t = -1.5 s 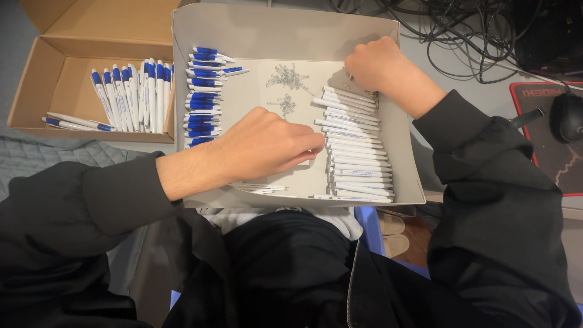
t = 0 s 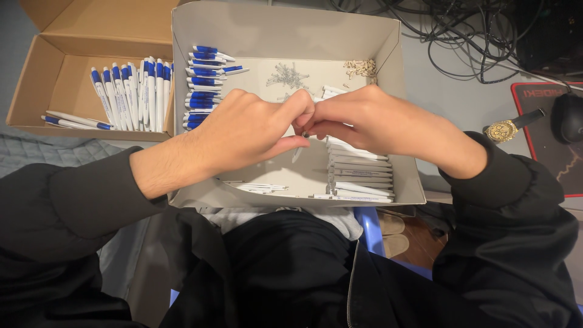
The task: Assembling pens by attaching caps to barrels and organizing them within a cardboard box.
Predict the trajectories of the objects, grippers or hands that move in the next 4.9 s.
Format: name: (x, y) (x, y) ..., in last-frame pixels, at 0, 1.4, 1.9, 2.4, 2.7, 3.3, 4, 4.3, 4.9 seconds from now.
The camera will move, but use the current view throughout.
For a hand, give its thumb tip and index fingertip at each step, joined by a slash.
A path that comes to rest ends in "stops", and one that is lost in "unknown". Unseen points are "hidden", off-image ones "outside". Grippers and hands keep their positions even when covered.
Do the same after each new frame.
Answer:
white pen barrel: (300, 149) (322, 121) (320, 124) (322, 120) (326, 119) (335, 119) (336, 122) (334, 122) (334, 127)
blue and white pen cap: hidden hidden hidden hidden hidden hidden (283, 110) (290, 119) (296, 127)
left hand: (308, 143)/(294, 118) (173, 156)/(136, 138) unknown
right hand: (315, 136)/(307, 132) (315, 128)/(302, 117) (320, 126)/(290, 109) (321, 126)/(292, 100) (317, 126)/(298, 111) (318, 121)/(310, 123) (315, 125)/(317, 104) (312, 128)/(312, 99) (307, 140)/(305, 102)

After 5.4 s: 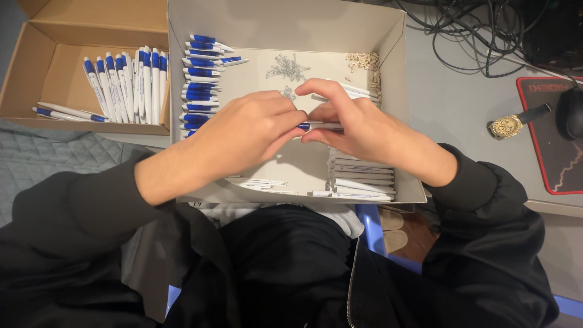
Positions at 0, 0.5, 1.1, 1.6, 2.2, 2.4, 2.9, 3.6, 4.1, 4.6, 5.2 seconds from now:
white pen barrel: (328, 127) (324, 128) (320, 111) (308, 121) (306, 125) stops
blue and white pen cap: (302, 127) (305, 127) (267, 109) (259, 121) (261, 126) stops
left hand: (300, 132)/(291, 131) (314, 134)/(308, 140) (282, 115)/(280, 119) (268, 123)/(270, 129) (276, 138)/(276, 126) (277, 138)/(277, 125) (279, 139)/(279, 124) (278, 129)/(280, 127) (279, 131)/(279, 127) (281, 139)/(282, 127) (278, 128)/(283, 129)
right hand: (306, 140)/(303, 95) (309, 139)/(307, 107) (335, 123)/(321, 97) (344, 121)/(329, 120) (341, 124)/(335, 137) (340, 125)/(340, 142) (341, 125)/(347, 148) (344, 130)/(336, 124) (339, 129)/(333, 134) (337, 124)/(344, 144) (339, 131)/(331, 132)

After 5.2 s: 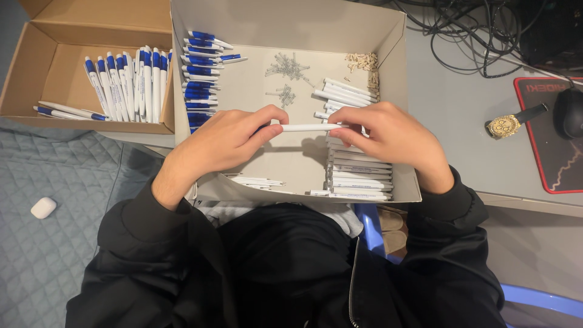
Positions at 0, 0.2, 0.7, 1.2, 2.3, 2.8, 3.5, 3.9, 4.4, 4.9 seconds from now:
blue and white pen cap: (262, 128) (264, 129) (264, 129) (265, 137) (266, 135) (265, 135) (266, 138) stops
left hand: (278, 128)/(282, 128) (280, 133)/(285, 128) (281, 135)/(281, 125) (284, 137)/(284, 135) (282, 137)/(284, 135) (284, 138)/(285, 137) (287, 143)/(284, 140) (286, 146)/(285, 140) (285, 137)/(280, 146) (287, 151)/(285, 143)
right hand: (338, 131)/(330, 132) (337, 127)/(333, 137) (338, 129)/(335, 132) (340, 127)/(338, 139) (336, 130)/(333, 138) (334, 132)/(333, 138) (334, 134)/(335, 144) (332, 133)/(347, 150) (331, 140)/(328, 140) (329, 136)/(344, 152)

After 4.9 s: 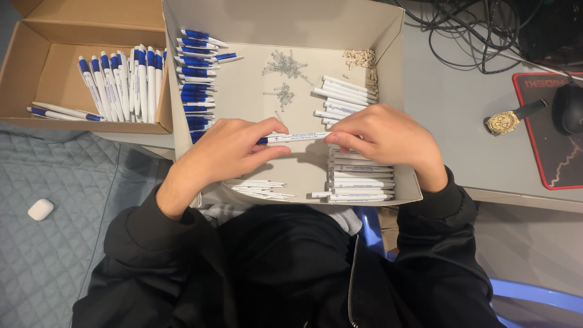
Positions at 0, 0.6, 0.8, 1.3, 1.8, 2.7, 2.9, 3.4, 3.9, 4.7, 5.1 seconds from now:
white pen barrel: (301, 138) (307, 137) (306, 137) (306, 136) (304, 136) (107, 49) (108, 62) (108, 75) (108, 92) stops
blue and white pen cap: (262, 140) (263, 140) (263, 140) (264, 140) (198, 89) outside (98, 18) (99, 38) (101, 60) stops
thin white ink refill: hidden hidden hidden hidden hidden hidden hidden hidden hidden (259, 171) (277, 102)
left hand: (283, 151)/(282, 142) (281, 136)/(275, 149) (280, 135)/(273, 149) (283, 143)/(284, 144) (282, 141)/(282, 141) outside/(68, 1) (117, 32)/(96, 6) (137, 39)/(107, 30) (225, 169)/(224, 161) (225, 169)/(224, 169) (249, 107)/(247, 107)
right hand: (326, 135)/(341, 151) (328, 141)/(325, 142) (328, 140)/(333, 148) (328, 137)/(332, 144) (331, 135)/(338, 148) (329, 141)/(334, 147) stops

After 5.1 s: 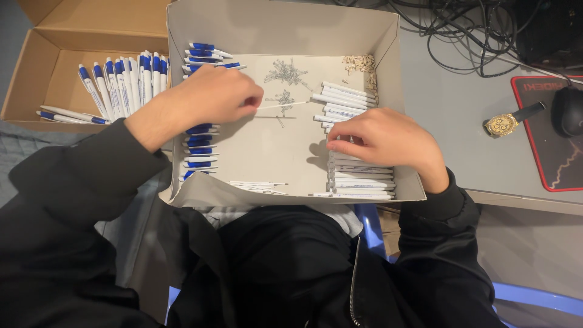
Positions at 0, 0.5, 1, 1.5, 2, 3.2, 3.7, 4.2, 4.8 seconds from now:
thin white ink refill: (279, 106) (317, 125) (325, 135) (326, 136) (327, 136) (353, 145) (352, 145) (336, 123) (334, 121)
small metal spring: hidden hidden hidden hidden hidden (330, 112) (335, 122) (331, 122) (316, 123)
left hand: (252, 111)/(250, 111) (293, 130)/(287, 130) (277, 125)/(279, 123) (274, 119)/(279, 121) (274, 119)/(278, 122) (326, 108)/(329, 103) (332, 118)/(336, 111) (327, 129)/(333, 121) (310, 36)/(319, 37)
right hand: (335, 143)/(332, 148) (335, 130)/(315, 122) (337, 128)/(314, 132) (337, 129)/(318, 137) (337, 128)/(321, 138) (342, 132)/(354, 149) (340, 133)/(350, 150) (341, 122)/(345, 134) (327, 124)/(330, 123)

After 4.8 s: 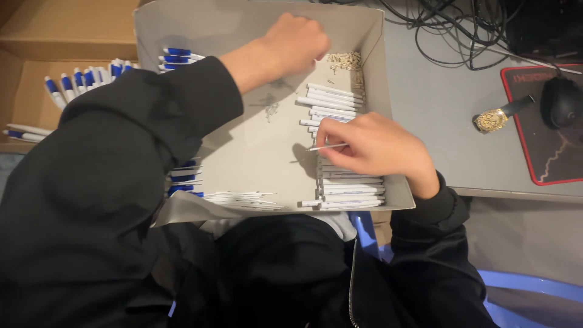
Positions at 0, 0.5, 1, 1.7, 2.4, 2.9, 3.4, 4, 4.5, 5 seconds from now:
thin white ink refill: (332, 147) (326, 134) (324, 122) (340, 105) (298, 120) (293, 123) (292, 124) hidden hidden hidden
white pen barrel: (332, 90) (328, 82) (314, 64) (254, 108) (255, 135) (262, 145) (260, 146) (264, 151) (278, 142) (270, 159)
small metal spring: (314, 149) (311, 137) (308, 126) (318, 108) (289, 122) (286, 125) hidden hidden hidden hidden
left hand: (308, 59)/(316, 59) (309, 72)/(314, 77) (291, 53)/(296, 53) (260, 116)/(277, 94) (273, 137)/(278, 122) (277, 143)/(283, 134) (274, 143)/(278, 136) (281, 150)/(283, 146) (278, 147)/(286, 131) (278, 148)/(286, 145)
right hand: (325, 149)/(328, 148) (325, 137)/(327, 138) (321, 122)/(323, 130) (327, 106)/(320, 108) (309, 118)/(304, 118) (309, 119)/(309, 126) (307, 119)/(312, 126) (296, 134)/(282, 134) (332, 91)/(322, 83) (350, 96)/(345, 90)

